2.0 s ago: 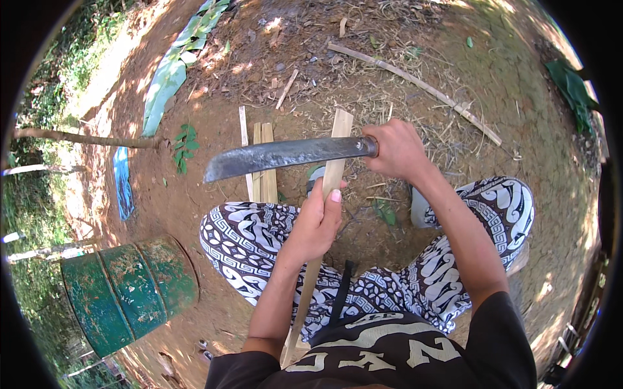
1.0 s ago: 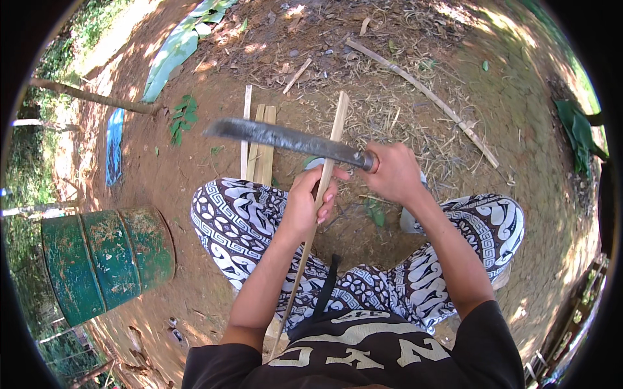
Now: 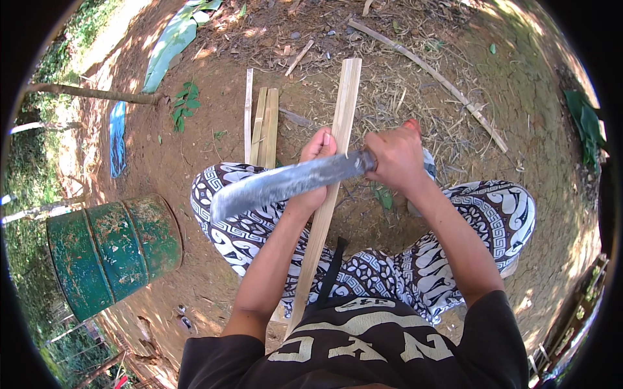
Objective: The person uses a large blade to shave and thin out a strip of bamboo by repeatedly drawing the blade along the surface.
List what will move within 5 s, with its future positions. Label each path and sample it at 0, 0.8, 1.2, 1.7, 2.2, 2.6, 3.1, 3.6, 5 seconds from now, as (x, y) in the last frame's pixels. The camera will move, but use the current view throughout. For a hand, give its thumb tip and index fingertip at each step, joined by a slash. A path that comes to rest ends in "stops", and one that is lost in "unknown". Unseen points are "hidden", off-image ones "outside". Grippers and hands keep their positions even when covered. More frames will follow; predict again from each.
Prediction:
machete with red handle: (316, 173) (299, 205) (297, 200) (389, 35) (303, 207) (306, 208) (307, 198) (417, 40) (302, 151)
long flat bamboo strip: (327, 199) (314, 189) (318, 182) (327, 193) (325, 182) (328, 181) (326, 176) (331, 188) (319, 190)
left hand: (330, 137)/(338, 147) (317, 134)/(323, 152) (327, 138)/(331, 154) (339, 144)/(339, 157) (323, 128)/(337, 139) (326, 130)/(336, 140) (322, 128)/(329, 141) (330, 130)/(343, 141) (314, 123)/(325, 134)
right hand: (373, 158)/(380, 148) (354, 187)/(362, 179) (350, 187)/(359, 175) (417, 87)/(421, 92) (358, 188)/(369, 181) (354, 193)/(363, 181) (355, 179)/(365, 169) (415, 91)/(421, 98) (364, 147)/(375, 146)

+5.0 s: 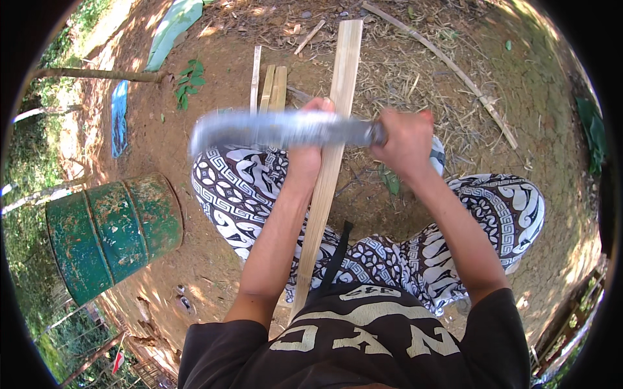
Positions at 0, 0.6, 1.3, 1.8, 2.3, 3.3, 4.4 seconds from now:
machete with red handle: (311, 129) (298, 211) (302, 208) (315, 160) (330, 78) (425, 29) (309, 171)
long flat bamboo strip: (329, 170) (323, 164) (323, 162) (333, 178) (341, 162) (353, 187) (335, 187)
left hand: (326, 100)/(338, 112) (323, 95)/(336, 109) (323, 100)/(337, 119) (340, 106)/(349, 124) (344, 107)/(352, 126) (353, 121)/(367, 137) (338, 116)/(348, 139)
right hand: (377, 129)/(389, 129) (345, 182)/(359, 177) (352, 184)/(363, 175) (381, 142)/(390, 137) (405, 106)/(412, 105) (397, 85)/(405, 92) (370, 167)/(378, 156)

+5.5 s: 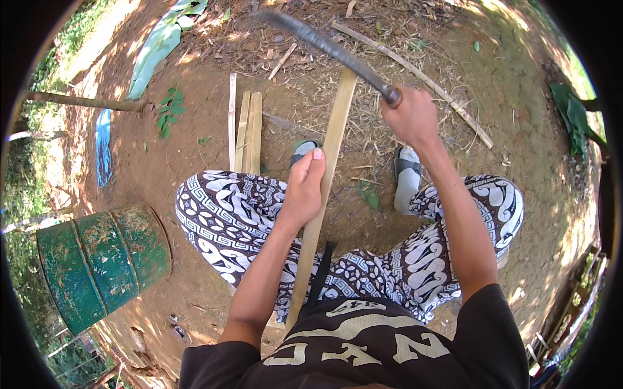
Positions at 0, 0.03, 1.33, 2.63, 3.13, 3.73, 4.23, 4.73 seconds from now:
machete with red handle: (346, 56) (333, 65) (314, 98) (286, 183) (291, 108) (300, 143) (303, 164) (370, 46)
long flat bamboo strip: (322, 194) (320, 194) (318, 199) (299, 200) (305, 187) (311, 192) (309, 192) (310, 187)
left hand: (318, 152)/(324, 167) (317, 150)/(324, 165) (315, 143)/(318, 163) (302, 132)/(312, 154) (309, 138)/(314, 162) (307, 140)/(317, 169) (307, 139)/(318, 163) (306, 134)/(318, 156)
right hand: (385, 107)/(389, 110) (384, 108)/(388, 111) (368, 125)/(371, 122) (338, 170)/(347, 160) (357, 131)/(367, 127) (366, 129)/(370, 128) (362, 149)/(365, 142) (393, 99)/(398, 107)

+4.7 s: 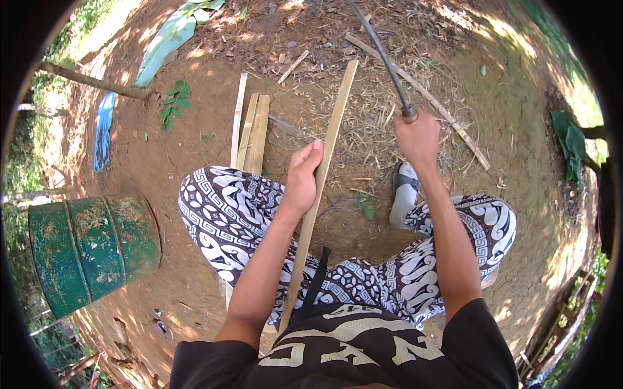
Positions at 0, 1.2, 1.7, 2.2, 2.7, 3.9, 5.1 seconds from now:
machete with red handle: (386, 62) (282, 225) (291, 199) (296, 183) (300, 179) (450, 59) (312, 111)
long flat bamboo strip: (316, 193) (309, 193) (305, 201) (310, 199) (309, 200) (320, 197) (313, 193)
left hand: (318, 141)/(327, 163) (307, 130)/(318, 152) (305, 123)/(315, 141) (313, 133)/(329, 148) (314, 137)/(325, 156) (325, 145)/(328, 172) (309, 131)/(322, 141)
right hand: (403, 115)/(405, 124) (336, 212)/(343, 201) (346, 181)/(352, 171) (356, 165)/(361, 161) (359, 166)/(368, 160) (437, 95)/(437, 103) (357, 152)/(366, 149)

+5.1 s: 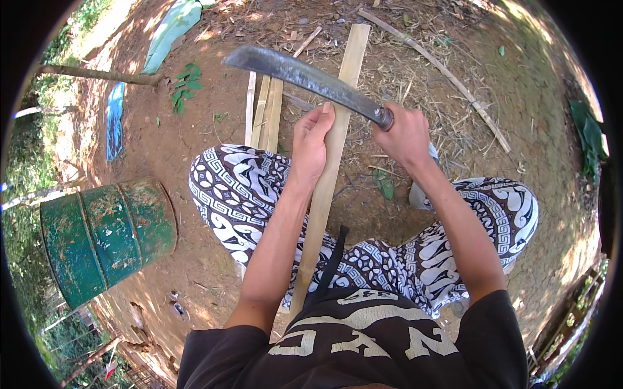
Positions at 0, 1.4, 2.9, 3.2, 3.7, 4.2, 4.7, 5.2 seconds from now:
machete with red handle: (326, 86) (351, 58) (274, 164) (364, 61) (391, 47) (311, 170) (346, 88) (344, 140)
long flat bamboo strip: (329, 170) (332, 172) (327, 162) (349, 151) (358, 127) (345, 124) (359, 120) (368, 116)
left hand: (323, 106)/(337, 116) (330, 112)/(342, 127) (323, 100)/(337, 118) (324, 106)/(354, 130) (341, 123)/(352, 154) (332, 116)/(341, 146) (344, 122)/(354, 151) (348, 127)/(355, 155)
right hand: (375, 128)/(384, 125) (394, 105)/(398, 103) (326, 192)/(339, 194) (352, 138)/(361, 157) (388, 107)/(405, 132) (369, 166)/(376, 155) (398, 127)/(400, 127) (402, 143)/(408, 138)

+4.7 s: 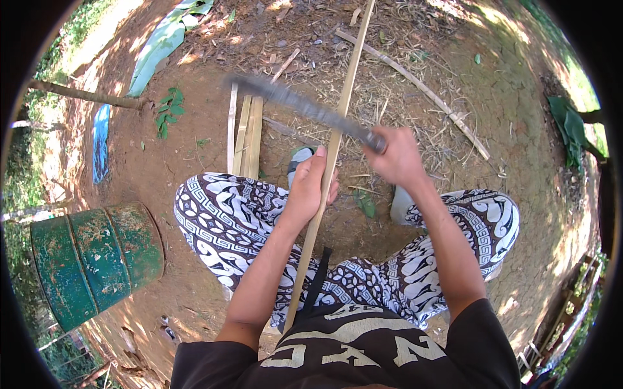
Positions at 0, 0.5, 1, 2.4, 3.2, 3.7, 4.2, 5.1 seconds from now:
machete with red handle: (321, 114) (321, 165) (326, 161) (314, 192) (365, 106) (378, 162) (374, 150) (371, 149)
long flat bamboo strip: (334, 146) (343, 140) (352, 136) (354, 145) (332, 135) (398, 100) (387, 69) (393, 49)
left hand: (320, 149)/(331, 176) (324, 153)/(332, 179) (332, 160)/(336, 191) (336, 166)/(344, 196) (315, 154)/(318, 177) (355, 150)/(353, 172) (344, 145)/(339, 137) (339, 136)/(328, 118)
right hand: (373, 149)/(375, 148) (377, 163)/(383, 158) (387, 159)/(391, 157) (369, 193)/(376, 185) (389, 153)/(389, 154) (394, 197)/(403, 194) (381, 183)/(390, 179) (365, 176)/(367, 177)

